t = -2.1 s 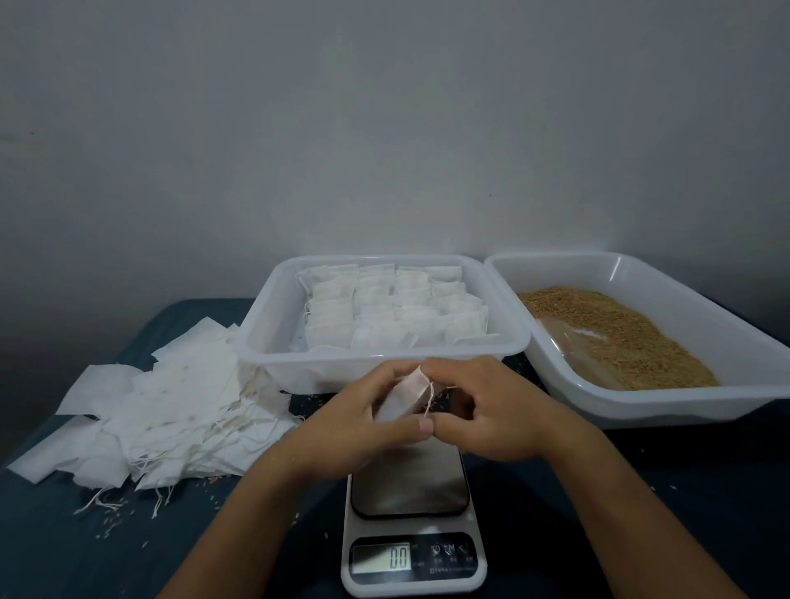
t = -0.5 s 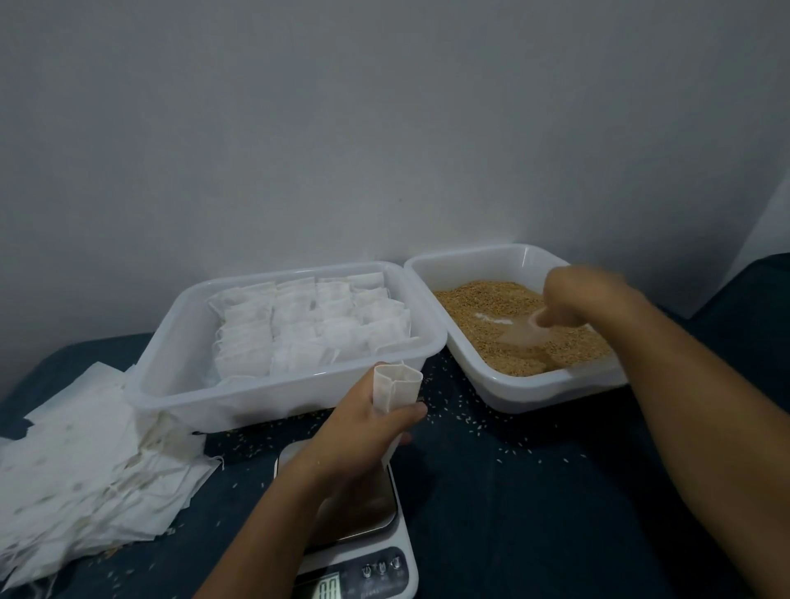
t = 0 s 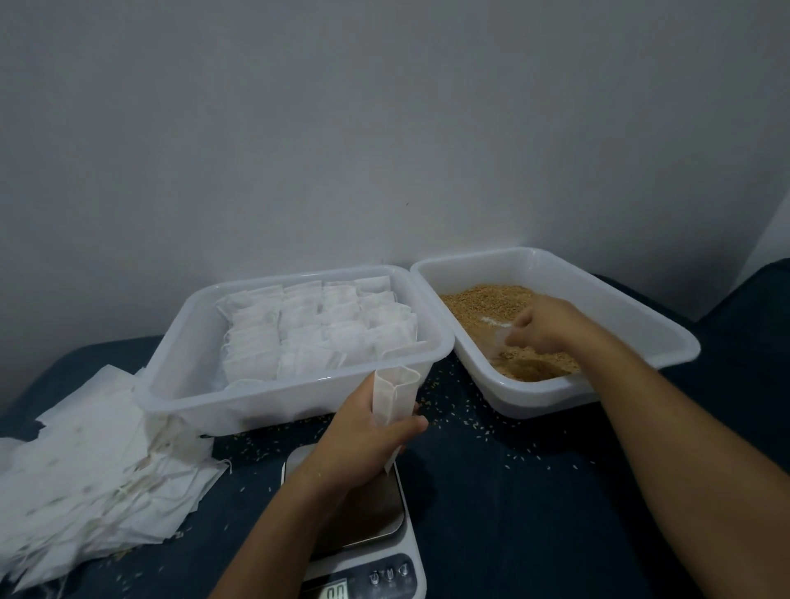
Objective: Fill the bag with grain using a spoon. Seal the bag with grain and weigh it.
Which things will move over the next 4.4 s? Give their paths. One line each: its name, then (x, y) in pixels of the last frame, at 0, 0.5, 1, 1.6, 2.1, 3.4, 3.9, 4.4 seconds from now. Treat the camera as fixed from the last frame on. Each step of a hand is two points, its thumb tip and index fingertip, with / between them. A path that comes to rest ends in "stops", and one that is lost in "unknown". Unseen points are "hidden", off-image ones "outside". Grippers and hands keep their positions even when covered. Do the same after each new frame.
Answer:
white drawstring filter bag: (394, 403) (378, 399) (360, 394) (347, 396) (361, 409) (347, 410) (347, 433) (341, 437)
clear plastic scoop: (496, 340) (484, 299) (439, 296) (416, 360) (406, 378) (364, 320) (345, 305) (332, 316)
left hand: (425, 420)/(412, 398) (400, 412)/(394, 385) (378, 406)/(364, 389) (369, 402)/(357, 389) (384, 415)/(371, 396) (373, 406)/(375, 386) (377, 425)/(396, 399) (368, 424)/(391, 410)
right hand: (504, 339)/(515, 345) (505, 307)/(527, 331) (487, 303)/(483, 311) (482, 351)/(467, 338) (458, 356)/(444, 340) (408, 388)/(420, 377) (364, 389)/(375, 378) (358, 401)/(370, 392)

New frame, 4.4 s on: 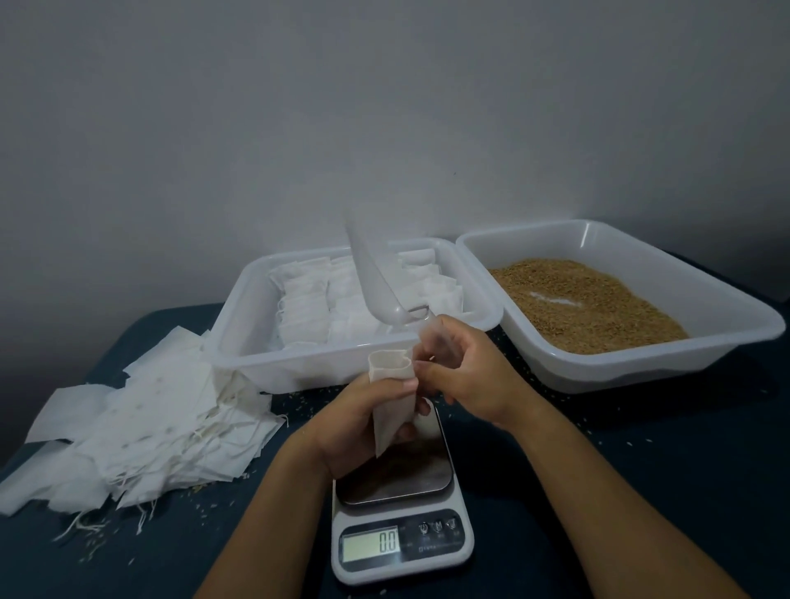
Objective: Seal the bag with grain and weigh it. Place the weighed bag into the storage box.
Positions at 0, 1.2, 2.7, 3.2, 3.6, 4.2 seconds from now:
white drawstring filter bag: (391, 398) (388, 432) (390, 429) (390, 424) (337, 341) (363, 308)
clear plastic scoop: (386, 279) (355, 334) (519, 241) (534, 308) hidden hidden
left hand: (421, 383)/(442, 373) (363, 418)/(372, 390) (338, 376)/(338, 395) (364, 390)/(357, 403) (324, 319)/(317, 334) (343, 279)/(338, 291)
right hand: (408, 364)/(420, 356) (403, 397)/(421, 390) (527, 277)/(539, 276) (546, 323)/(549, 327) (516, 290)/(511, 280) (484, 316)/(477, 311)

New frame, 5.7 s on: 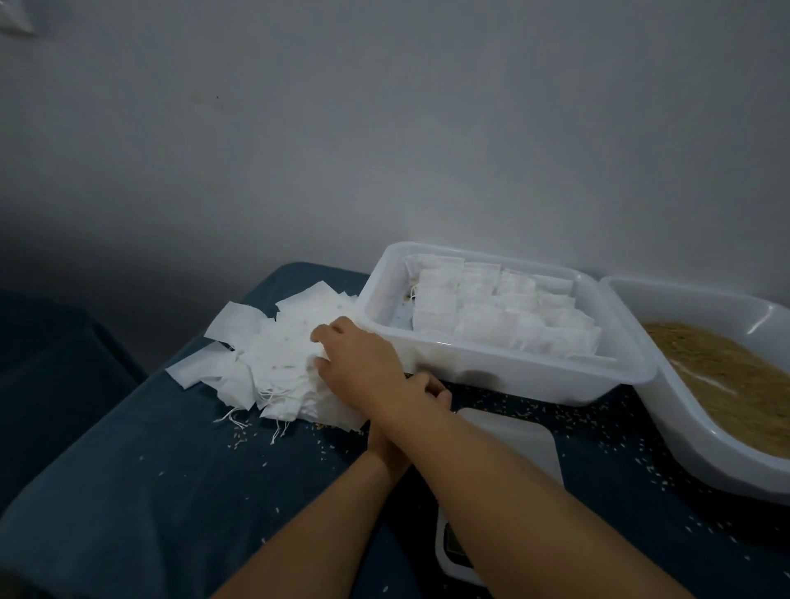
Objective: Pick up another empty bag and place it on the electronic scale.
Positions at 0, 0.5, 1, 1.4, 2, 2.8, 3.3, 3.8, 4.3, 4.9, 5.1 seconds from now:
white drawstring filter bag: (302, 346) (305, 347) (464, 370) (497, 396) (504, 380) (520, 389) (496, 388) (493, 399) (502, 417) (517, 400) (529, 395)
right hand: (323, 350)/(318, 335) (329, 341)/(330, 350) (500, 350)/(496, 358) (526, 380)/(519, 383) (521, 386)/(522, 400) (517, 387)/(512, 403) (520, 396)/(534, 399) (492, 424)/(490, 397) (497, 429)/(510, 428) (520, 411)/(514, 416) (534, 401)/(544, 418)

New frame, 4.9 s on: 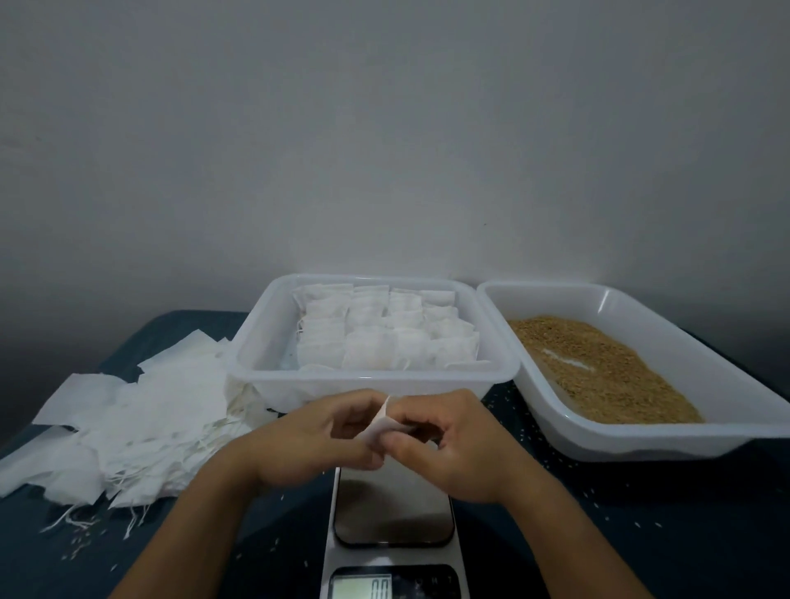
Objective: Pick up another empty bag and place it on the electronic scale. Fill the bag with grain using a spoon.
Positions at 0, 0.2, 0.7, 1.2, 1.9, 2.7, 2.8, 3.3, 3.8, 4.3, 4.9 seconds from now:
clear plastic scoop: (554, 383) (554, 383) (554, 375) (555, 368) (602, 379) (538, 354) (537, 338) (554, 311) (456, 340) (417, 394) (411, 395)
white drawstring filter bag: (381, 426) (385, 421) (404, 404) (402, 420) (405, 424) (397, 417) (397, 414) (386, 413) (357, 405) (351, 414) (362, 419)
left hand: (381, 456)/(408, 419) (401, 461)/(423, 435) (431, 437)/(428, 414) (429, 440)/(412, 418) (432, 444)/(411, 427) (427, 434)/(417, 412) (426, 431)/(419, 402) (414, 426)/(406, 401) (383, 417)/(375, 394) (378, 428)/(367, 412) (388, 438)/(382, 416)
right hand: (385, 437)/(379, 443) (390, 426)/(395, 443) (499, 315)/(498, 315) (558, 392)/(572, 409) (621, 366)/(635, 364) (536, 349)/(552, 368) (538, 335)/(564, 351) (565, 322)/(572, 354) (519, 356)/(526, 359) (494, 395)/(495, 370) (477, 378)/(476, 351)

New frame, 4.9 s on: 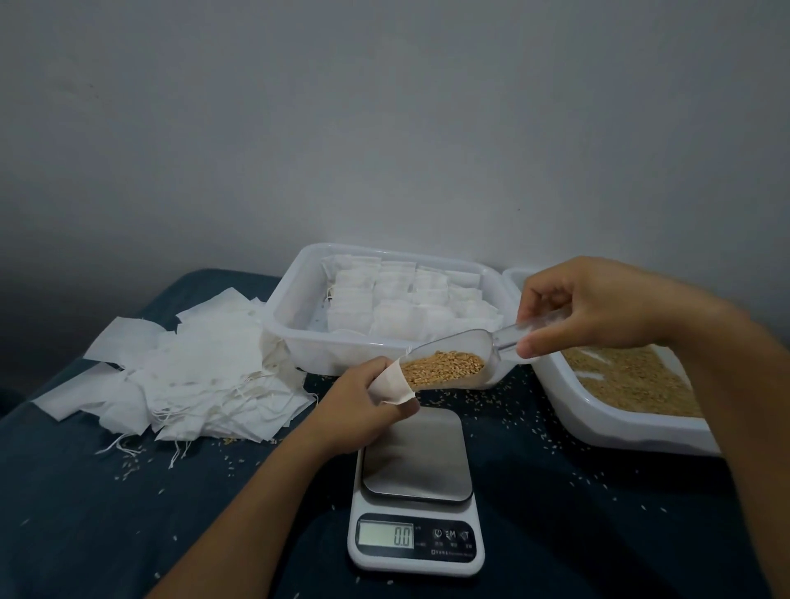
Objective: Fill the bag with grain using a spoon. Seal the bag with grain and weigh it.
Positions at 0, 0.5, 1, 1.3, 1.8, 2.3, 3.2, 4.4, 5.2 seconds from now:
clear plastic scoop: (453, 361) (453, 355) (459, 358) (461, 359) (569, 306) (587, 373) (580, 373) stops
white drawstring filter bag: (391, 384) (389, 381) (390, 379) (385, 375) (377, 371) (379, 390) (425, 379) (486, 304) (579, 292)
left hand: (415, 403)/(411, 383) (414, 395)/(411, 377) (417, 391)/(410, 376) (415, 384)/(408, 372) (406, 370)/(408, 356) (405, 370)/(426, 369) (416, 368)/(418, 371) (482, 319)/(478, 316) (565, 297)/(562, 292)
right hand: (514, 352)/(515, 327) (523, 344)/(520, 320) (531, 350)/(533, 332) (536, 365)/(542, 357) (600, 324)/(620, 345) (570, 341)/(584, 322) (441, 365)/(446, 376) (514, 281)/(508, 288) (623, 271)/(584, 293)

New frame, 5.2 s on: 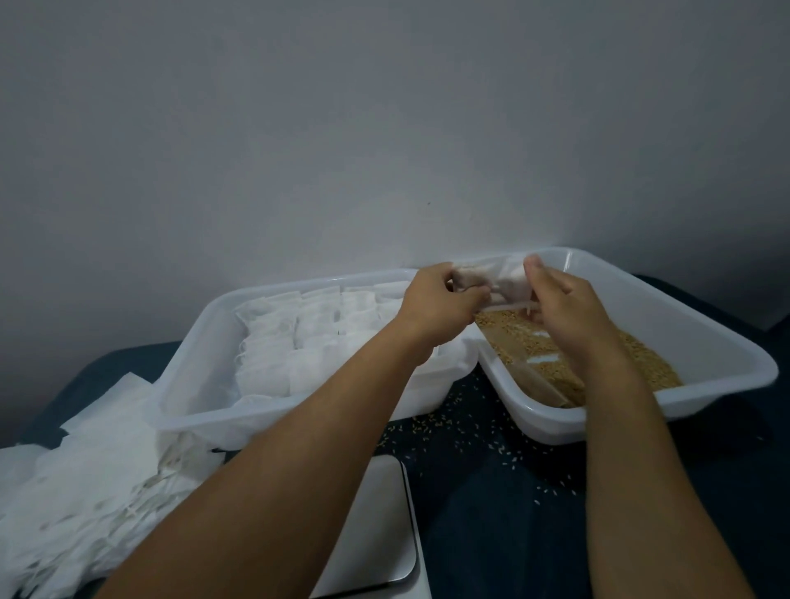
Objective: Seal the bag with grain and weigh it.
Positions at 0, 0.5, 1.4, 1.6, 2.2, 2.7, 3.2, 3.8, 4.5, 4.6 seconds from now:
white drawstring filter bag: (494, 284) (495, 288) (428, 345) (377, 360) (370, 340) (449, 289) (489, 295) (490, 294) (407, 350) (379, 359)
left hand: (481, 293)/(478, 288) (483, 295)/(479, 290) (445, 383)/(440, 357) (398, 403)/(389, 373) (378, 374)/(375, 358) (438, 326)/(445, 308) (472, 312)/(477, 306) (471, 309)/(477, 303) (432, 395)/(423, 373) (414, 404)/(402, 382)
right hand: (528, 253)/(502, 283) (530, 260)/(511, 297) (415, 305)/(406, 276) (402, 317)/(395, 296) (391, 324)/(398, 282) (465, 271)/(451, 282) (515, 269)/(509, 303) (523, 258)/(509, 296) (390, 315)/(392, 315) (385, 304)/(381, 304)

